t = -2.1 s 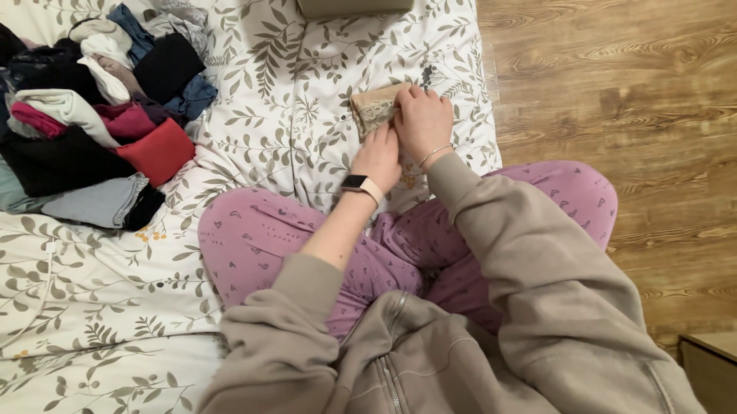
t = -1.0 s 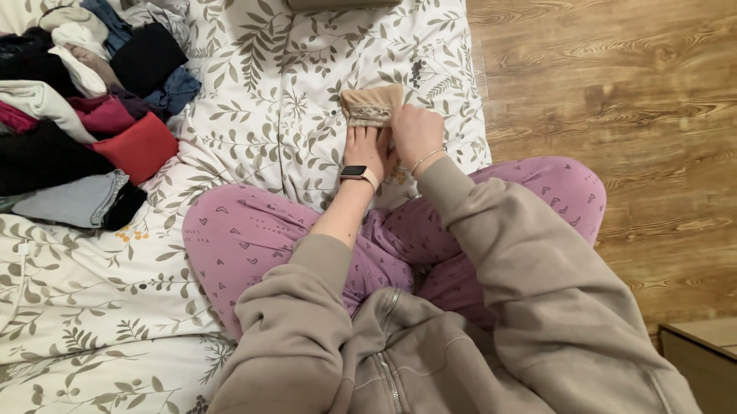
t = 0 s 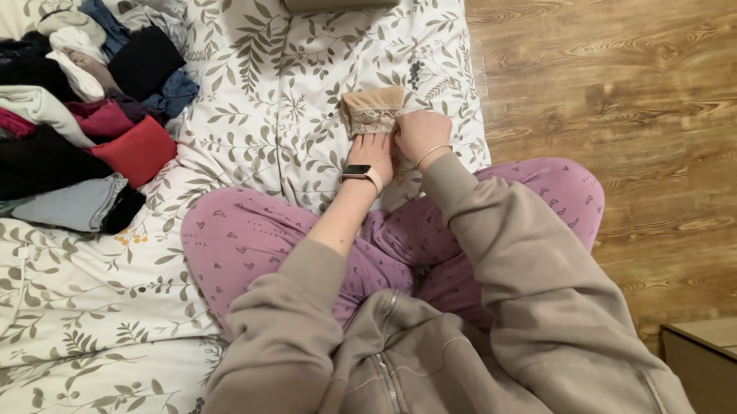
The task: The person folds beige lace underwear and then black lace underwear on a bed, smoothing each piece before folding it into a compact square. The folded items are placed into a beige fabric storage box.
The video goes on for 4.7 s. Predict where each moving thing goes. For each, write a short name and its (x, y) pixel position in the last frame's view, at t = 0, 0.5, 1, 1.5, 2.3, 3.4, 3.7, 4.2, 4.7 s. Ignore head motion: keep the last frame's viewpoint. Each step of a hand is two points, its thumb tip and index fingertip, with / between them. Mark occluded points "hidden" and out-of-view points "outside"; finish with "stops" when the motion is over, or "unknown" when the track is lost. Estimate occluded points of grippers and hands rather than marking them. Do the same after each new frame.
beige lace underwear: (374, 110) (363, 106) (361, 103) (361, 112) (362, 112) stops
left hand: (391, 152)/(389, 134) (358, 136)/(352, 131) (344, 137)/(339, 122) (341, 112)/(344, 122) (350, 108)/(345, 117) (361, 128)/(349, 131) (360, 137)/(350, 134) (355, 143)/(347, 133) (343, 141)/(342, 135)
right hand: (401, 129)/(405, 129) (371, 132)/(370, 113) (355, 130)/(357, 121) (394, 79)/(393, 78) (377, 108)/(391, 110) (385, 130)/(404, 130) (390, 136)/(404, 132) (388, 141)/(401, 131) (394, 137)/(403, 128)

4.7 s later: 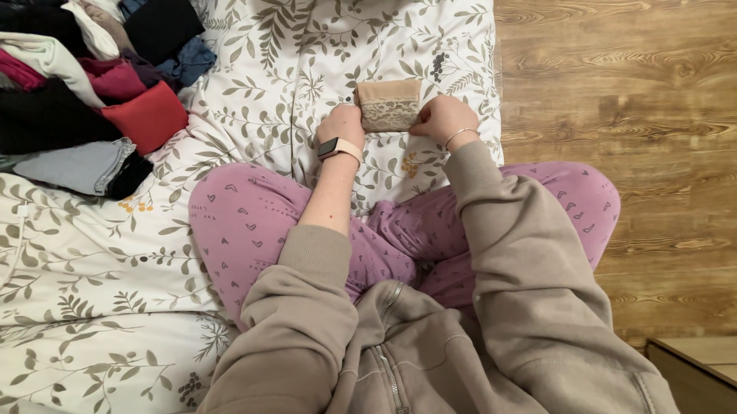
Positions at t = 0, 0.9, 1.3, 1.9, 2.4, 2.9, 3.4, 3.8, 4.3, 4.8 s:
beige lace underwear: (388, 106) (395, 81) (392, 85) (400, 98) (400, 98) (400, 98) (400, 98) (400, 95) (398, 106) (393, 110)
left hand: (357, 130)/(356, 124) (405, 116)/(384, 73) (402, 114)/(378, 77) (393, 82)/(380, 38) (454, 99)/(475, 90) (481, 186)/(477, 177) (401, 88)/(418, 68) (385, 106)/(398, 59) (381, 118)/(392, 86) (380, 104)/(370, 103)
right hand: (410, 131)/(419, 123) (380, 104)/(373, 75) (380, 109)/(384, 71) (385, 95)/(402, 39) (365, 161)/(355, 149) (366, 175)/(354, 166) (344, 176)/(326, 159) (398, 106)/(391, 71) (401, 121)/(393, 92) (402, 97)/(412, 96)

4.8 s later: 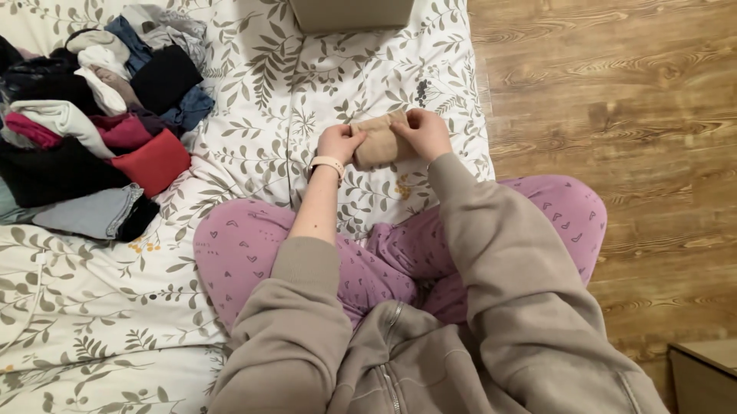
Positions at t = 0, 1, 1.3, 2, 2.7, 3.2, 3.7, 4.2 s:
beige lace underwear: (379, 140) (379, 130) (380, 139) (387, 125) (458, 64) (381, 102) (406, 155) (415, 158)
beige fabric storage box: (351, 14) (351, 14) (351, 14) outside (376, 86) (374, 123) stops
left hand: (369, 133)/(360, 133) (390, 145)/(363, 116) (370, 132)/(336, 121) (336, 1)/outside (390, 185)/(390, 183) (369, 119)/(358, 88) (396, 146)/(390, 138) (404, 161)/(375, 135)
right hand: (388, 127)/(398, 124) (380, 141)/(386, 108) (391, 127)/(410, 100) (392, 130)/(400, 124) (484, 67)/(485, 52) (412, 116)/(411, 96) (541, 58)/(518, 48) (523, 54)/(507, 50)

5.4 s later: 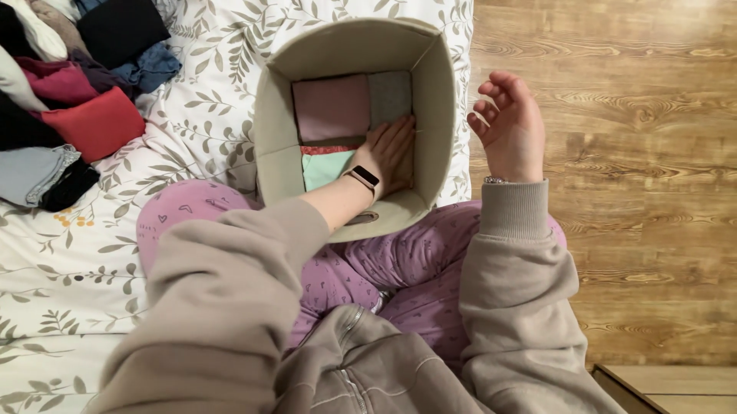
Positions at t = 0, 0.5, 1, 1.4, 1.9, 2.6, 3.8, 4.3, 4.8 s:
left hand: (412, 183)/(414, 131) (377, 185)/(384, 133) (381, 160)/(385, 155) (384, 172)/(379, 179) (408, 173)/(401, 176) (408, 142)/(410, 141) (381, 107)/(379, 114) (403, 114)/(397, 120) (387, 173)/(391, 186)

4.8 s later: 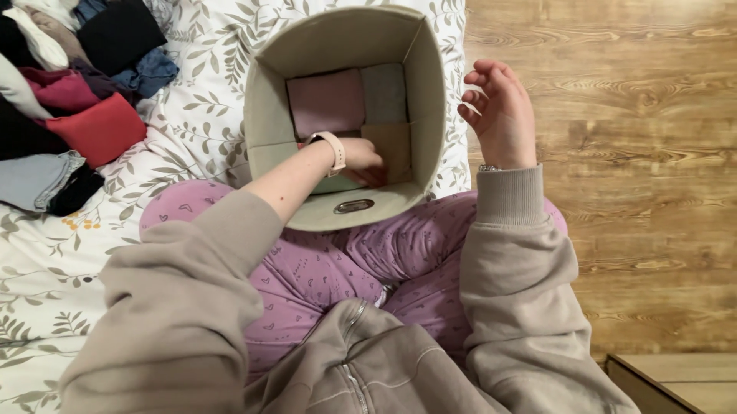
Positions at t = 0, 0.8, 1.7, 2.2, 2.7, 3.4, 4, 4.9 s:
beige lace underwear: (389, 152) (389, 150) (389, 150) (387, 150) outside stops
beige fabric storage box: (344, 117) (344, 117) (344, 117) (344, 117) (351, 114) outside outside outside
left hand: (382, 168)/(387, 181) (383, 164)/(375, 170) (390, 135)/(389, 143) (371, 159)/(367, 173) (300, 80)/(318, 72) (126, 59)/(121, 50) (158, 45)/(154, 36) (146, 54)/(160, 53)
right hand: (489, 73)/(480, 66) (486, 70)/(477, 65) (491, 71)/(479, 69) (490, 73)/(475, 67) (451, 92)/(436, 88) outside outside (196, 187)/(183, 171)

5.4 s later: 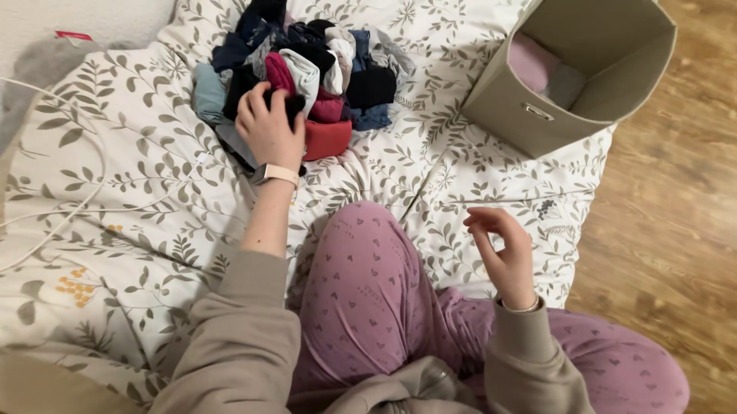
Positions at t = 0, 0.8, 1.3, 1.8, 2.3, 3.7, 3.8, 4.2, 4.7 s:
black lace underwear: (259, 101) (552, 220) (541, 234) (513, 257) (519, 225) (535, 194) (534, 198) (555, 201) (544, 200)
left hand: (300, 116)/(285, 96) (587, 210)/(587, 197) (551, 217)/(561, 207) (565, 228)/(561, 226) (502, 210)/(524, 193) (484, 152)/(507, 143) (479, 147)/(496, 142) (459, 128)/(465, 128) (455, 127)/(459, 129)
right hand: (473, 225)/(468, 209) (583, 229)/(593, 214) (589, 224)/(589, 209) (545, 234)/(550, 222) (572, 230)/(574, 225) (619, 238)/(636, 234) (621, 249)/(636, 246) outside (709, 239)/(707, 233)

